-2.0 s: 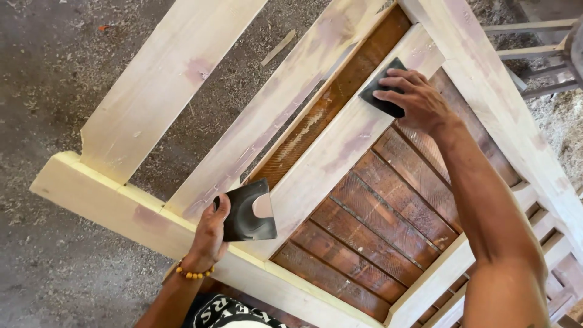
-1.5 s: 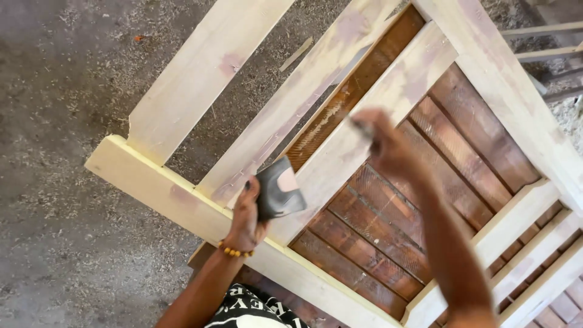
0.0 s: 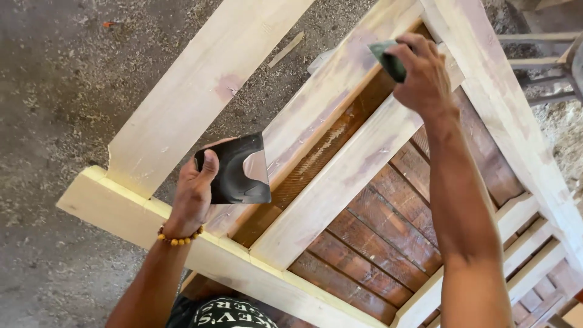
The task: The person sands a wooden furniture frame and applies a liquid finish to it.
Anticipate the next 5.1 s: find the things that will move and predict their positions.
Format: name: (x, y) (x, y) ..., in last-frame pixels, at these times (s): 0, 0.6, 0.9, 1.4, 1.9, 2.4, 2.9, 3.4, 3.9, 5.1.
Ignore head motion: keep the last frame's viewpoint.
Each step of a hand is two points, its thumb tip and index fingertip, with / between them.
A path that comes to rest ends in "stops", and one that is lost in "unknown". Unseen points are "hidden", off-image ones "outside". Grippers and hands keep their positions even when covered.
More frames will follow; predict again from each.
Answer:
wide dark metal putty scraper: (237, 170) (218, 184) (224, 190) (214, 200) (249, 200) (283, 311) outside outside outside outside
small dark greenish putty scraper: (389, 59) (377, 54) (380, 37) (372, 48) (314, 172) (355, 286) outside outside outside outside
left hand: (207, 150)/(233, 143) (187, 167)/(213, 158) (187, 178)/(213, 175) (177, 187)/(206, 180) (210, 189)/(239, 179) (264, 290)/(288, 272) outside outside outside outside
right hand: (397, 79)/(387, 55) (386, 76)/(370, 59) (390, 61)/(371, 37) (385, 73)/(364, 55) (314, 173)/(299, 161) (355, 298)/(361, 284) outside outside outside outside

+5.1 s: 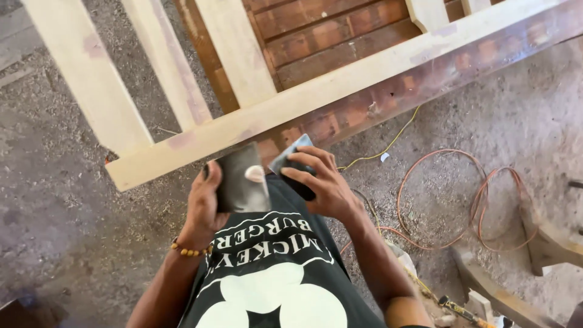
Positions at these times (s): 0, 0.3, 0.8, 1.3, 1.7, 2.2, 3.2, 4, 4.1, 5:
wide dark metal putty scraper: (241, 180) (310, 140) (349, 81) (338, 87) (344, 106) (351, 107) (385, 160) (315, 142) (326, 125) (441, 49)
small dark greenish putty scraper: (296, 167) (358, 151) (408, 91) (418, 82) (409, 98) (410, 98) (439, 158) (490, 98) (500, 77) (533, 32)
left hand: (212, 162)/(229, 161) (297, 117)/(294, 133) (344, 42)/(344, 52) (321, 62)/(337, 66) (324, 92)/(337, 93) (333, 88)/(341, 83) (373, 138)/(382, 132) (293, 133)/(302, 119) (309, 113)/(322, 102) (427, 34)/(433, 31)
right hand: (287, 203)/(280, 178) (362, 180)/(346, 155) (418, 89)/(412, 84) (418, 89)/(424, 74) (407, 125)/(420, 89) (405, 126)/(406, 93) (418, 193)/(435, 180) (485, 111)/(505, 86) (500, 86)/(515, 64) (536, 36)/(542, 21)

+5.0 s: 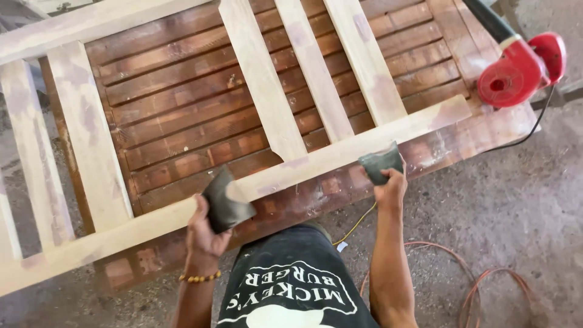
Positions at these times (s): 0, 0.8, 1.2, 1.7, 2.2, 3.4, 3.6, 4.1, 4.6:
wide dark metal putty scraper: (227, 200) (317, 141) (296, 150) (316, 161) (325, 153) (353, 111) (362, 82) (334, 50) (347, 88)
small dark greenish putty scraper: (382, 164) (342, 136) (349, 52) (327, 44) (326, 44) (384, 48) (384, 45) (377, 41) (367, 32)
left hand: (198, 193)/(220, 184) (299, 128)/(310, 133) (276, 153)/(279, 151) (296, 167)/(298, 162) (305, 161)/(310, 156) (338, 119)/(347, 120) (349, 81)/(352, 81) (330, 54)/(325, 55) (335, 89)/(336, 91)
right hand: (381, 170)/(393, 153) (359, 157)/(330, 146) (372, 61)/(345, 64) (351, 48)/(329, 56) (342, 49)/(322, 55) (394, 54)/(373, 53) (401, 53)/(379, 53) (396, 54)/(373, 56) (377, 40)/(361, 39)

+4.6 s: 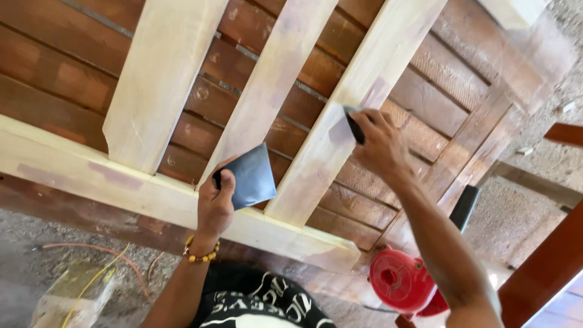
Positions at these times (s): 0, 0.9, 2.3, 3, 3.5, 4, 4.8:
wide dark metal putty scraper: (249, 178) (237, 191) outside outside outside outside outside
small dark greenish putty scraper: (354, 124) (355, 137) outside (89, 159) (189, 85) (169, 124) (198, 84)
left hand: (228, 171)/(241, 160) (201, 186)/(226, 173) outside outside outside outside outside
right hand: (352, 144)/(341, 124) (347, 159)/(336, 140) outside (96, 168)/(67, 148) (205, 105)/(177, 83) (182, 147)/(155, 117) (207, 99)/(186, 81)

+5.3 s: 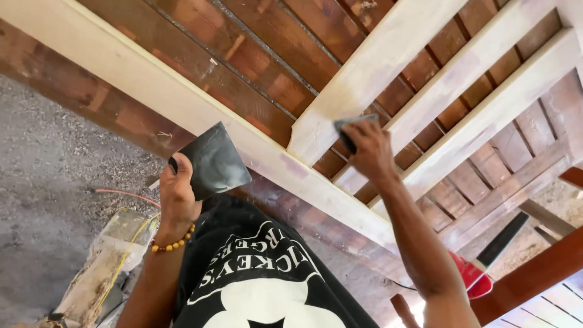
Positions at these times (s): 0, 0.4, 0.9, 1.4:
wide dark metal putty scraper: (214, 164) (211, 163) (257, 164) (258, 176)
small dark greenish putty scraper: (354, 131) (348, 150) (323, 164) (309, 204)
left hand: (176, 152)/(201, 147) (174, 154)/(198, 155) (226, 152)/(249, 146) (244, 166)/(258, 159)
right hand: (357, 145)/(349, 122) (356, 162)/(341, 139) (320, 172)/(312, 151) (307, 208)/(298, 188)

